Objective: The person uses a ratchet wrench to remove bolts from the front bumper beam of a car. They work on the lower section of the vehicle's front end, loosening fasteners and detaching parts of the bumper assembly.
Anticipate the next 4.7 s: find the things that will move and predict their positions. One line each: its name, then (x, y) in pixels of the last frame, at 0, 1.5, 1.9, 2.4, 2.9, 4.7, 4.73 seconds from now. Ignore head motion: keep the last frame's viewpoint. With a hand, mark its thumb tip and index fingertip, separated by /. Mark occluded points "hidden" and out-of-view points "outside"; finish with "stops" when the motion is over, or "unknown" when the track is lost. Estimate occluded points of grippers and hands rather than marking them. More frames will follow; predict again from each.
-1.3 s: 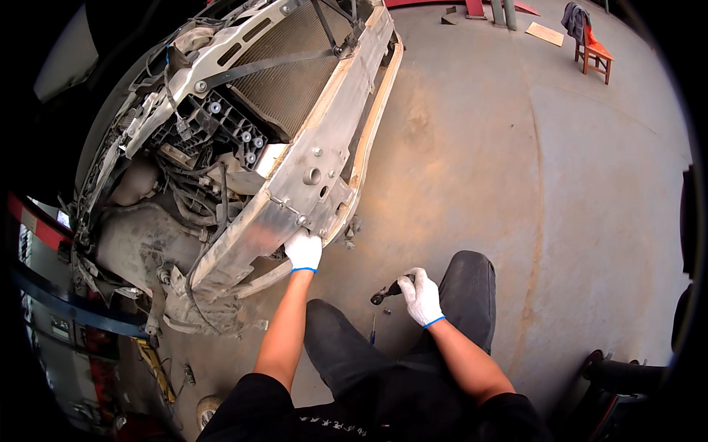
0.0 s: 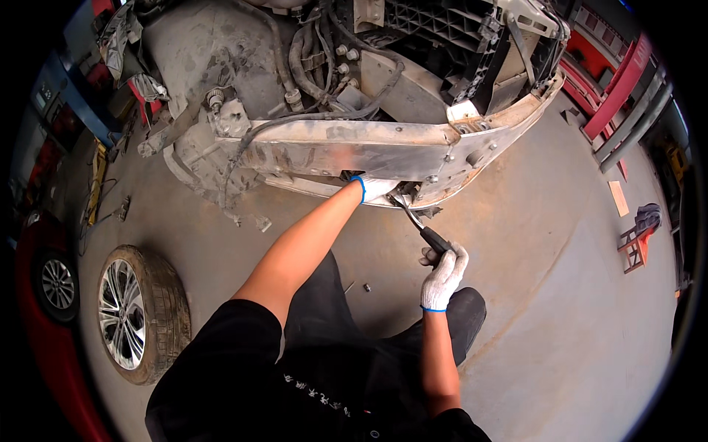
ratchet wrench with black handle: (426, 232) (412, 230) (421, 232) (408, 245) (422, 271) (417, 266) (418, 266)
left hand: (406, 173)/(409, 166) (405, 189)/(401, 190) (411, 190)/(408, 186) (409, 187)/(404, 182) (407, 182)/(402, 178) (386, 164)/(379, 162) (387, 165)/(380, 161)
right hand: (451, 254)/(451, 243) (421, 237)/(434, 231) (431, 231)/(439, 230) (438, 253)/(441, 244) (443, 272)/(444, 271) (430, 264)/(428, 269) (430, 264)/(429, 269)

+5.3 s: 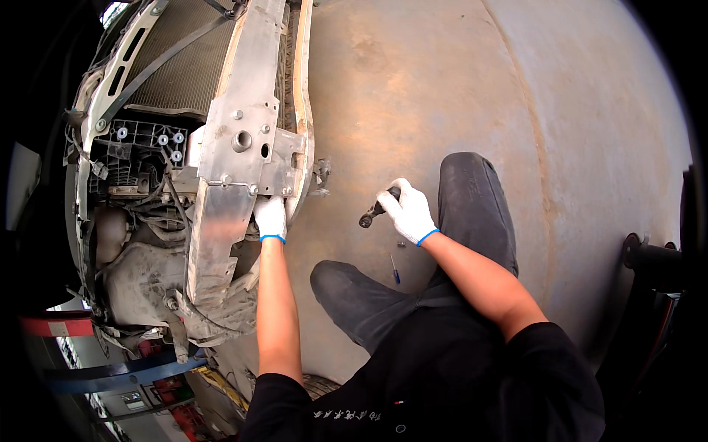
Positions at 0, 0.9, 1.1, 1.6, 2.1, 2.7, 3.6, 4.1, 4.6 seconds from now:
ratchet wrench with black handle: (379, 207) (388, 215) (394, 228) (397, 236) (395, 232) (393, 221) (395, 216) (393, 212) (389, 213)
left hand: (276, 188)/(272, 182) (268, 194)/(268, 188) (259, 200)/(256, 192) (261, 204)/(255, 201) (274, 207)/(267, 197) (271, 213)/(268, 198) (280, 203)/(274, 192) (277, 209)/(275, 204) (278, 196)/(271, 190)
right hand: (380, 195)/(391, 195) (390, 213)/(401, 206) (400, 230)/(411, 216) (405, 243)/(413, 225) (412, 228)/(414, 220) (410, 213)/(412, 207) (410, 206)/(412, 203) (408, 202)/(411, 199) (401, 203)/(406, 200)

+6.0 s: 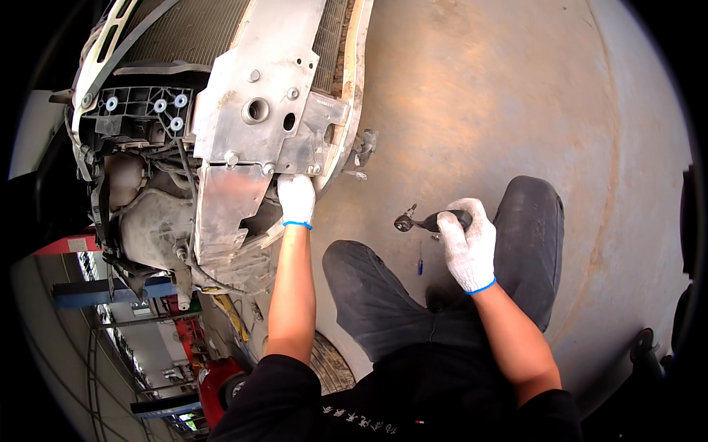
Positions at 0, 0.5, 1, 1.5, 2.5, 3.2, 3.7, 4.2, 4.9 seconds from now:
ratchet wrench with black handle: (428, 223) (427, 222) (427, 222) (428, 220) (435, 216) (457, 199) stops
left hand: (304, 172)/(300, 169) (309, 173)/(304, 174) (306, 172)/(304, 169) (293, 169)/(291, 163) (307, 167)/(309, 160) (312, 151)/(318, 154) (316, 147)/(324, 144) (323, 144)/(328, 145) (329, 146)/(332, 139)
right hand: (442, 215)/(451, 211) (443, 213)/(452, 209) (439, 215)/(449, 210) (440, 213)/(449, 209) (449, 207)/(458, 205) (473, 180)/(479, 181) (471, 176)/(477, 179) stops

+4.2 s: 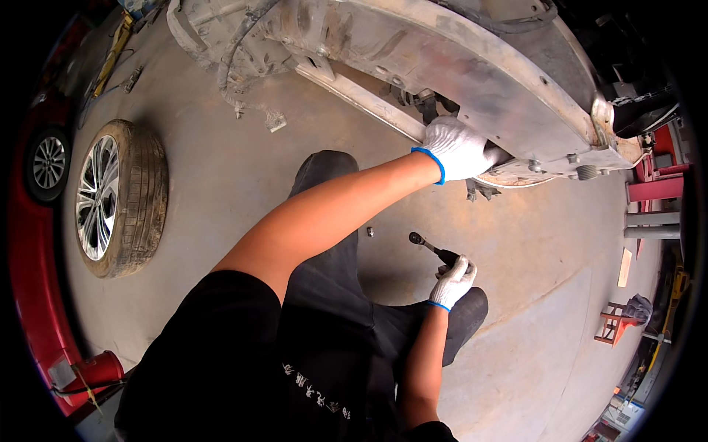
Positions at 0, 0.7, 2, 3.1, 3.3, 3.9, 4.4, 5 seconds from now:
ratchet wrench with black handle: (440, 253) (445, 252) (442, 253) (484, 263) (491, 259) (485, 254) (495, 243) (496, 221)
left hand: (493, 149)/(481, 142) (483, 148)/(480, 139) (478, 146)/(477, 141) (487, 165)/(480, 158) (484, 163)/(475, 164) (481, 155)/(470, 154) (481, 152)/(464, 152) (442, 148)/(433, 142)
right hand: (465, 257)/(460, 258) (469, 258)/(464, 260) (465, 258)/(461, 259) (474, 258)/(476, 251) (502, 240)/(491, 240) (513, 226)/(511, 226) (518, 213)/(515, 214) (507, 182)/(498, 183)

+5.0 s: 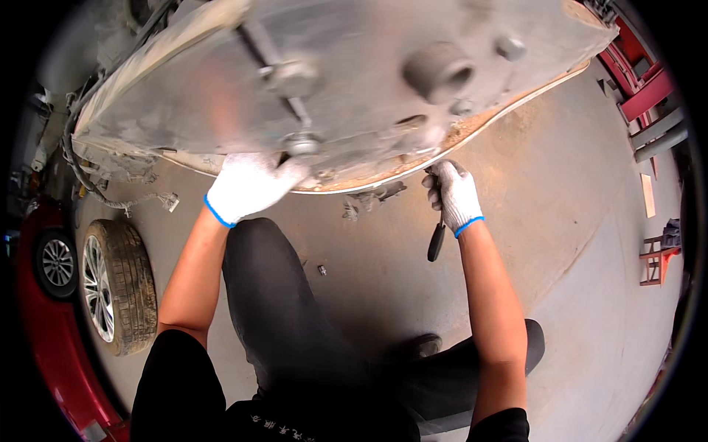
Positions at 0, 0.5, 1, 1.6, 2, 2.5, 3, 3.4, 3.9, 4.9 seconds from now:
ratchet wrench with black handle: (441, 219) (483, 178) (431, 194) (400, 194) (385, 210) (393, 217) (421, 197) (407, 211) (402, 213) (372, 239)
left hand: (297, 170)/(293, 166) (245, 177)/(244, 160) (214, 195)/(198, 174) (163, 215)/(176, 194) (157, 224)/(174, 203) (179, 207)/(191, 189) (252, 176)/(258, 155) (292, 147)/(303, 127) (309, 145)/(286, 134) (323, 147)/(308, 140)
right hand: (437, 165)/(429, 170) (523, 136)/(510, 133) (476, 152)/(460, 144) (448, 139)/(430, 132) (415, 140)/(408, 136) (415, 125)/(392, 138) (459, 146)/(443, 136) (458, 154)/(446, 146) (453, 154)/(441, 143) (375, 212)/(374, 214)

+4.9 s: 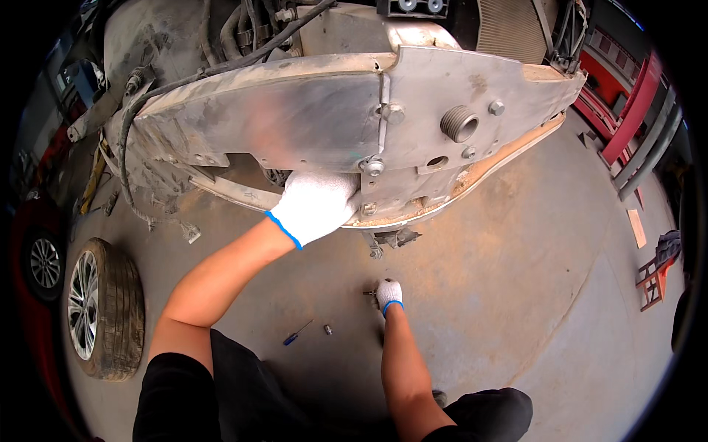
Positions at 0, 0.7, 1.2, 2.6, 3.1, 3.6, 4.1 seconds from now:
ratchet wrench with black handle: (376, 304) (391, 312) (391, 312) (391, 312) (391, 312) (380, 317) (383, 293)
left hand: (354, 193)/(340, 187) (348, 191)/(329, 186) (360, 183)/(343, 179) (338, 170)/(332, 170) (335, 176)/(335, 168) (354, 169)/(339, 175) (331, 179)/(338, 163)
right hand: (379, 278)/(378, 281) (461, 206)/(442, 198) (459, 202)/(443, 193) (448, 199)/(429, 194) (445, 199)/(427, 192) (385, 280)/(393, 279) (431, 258)/(420, 257)

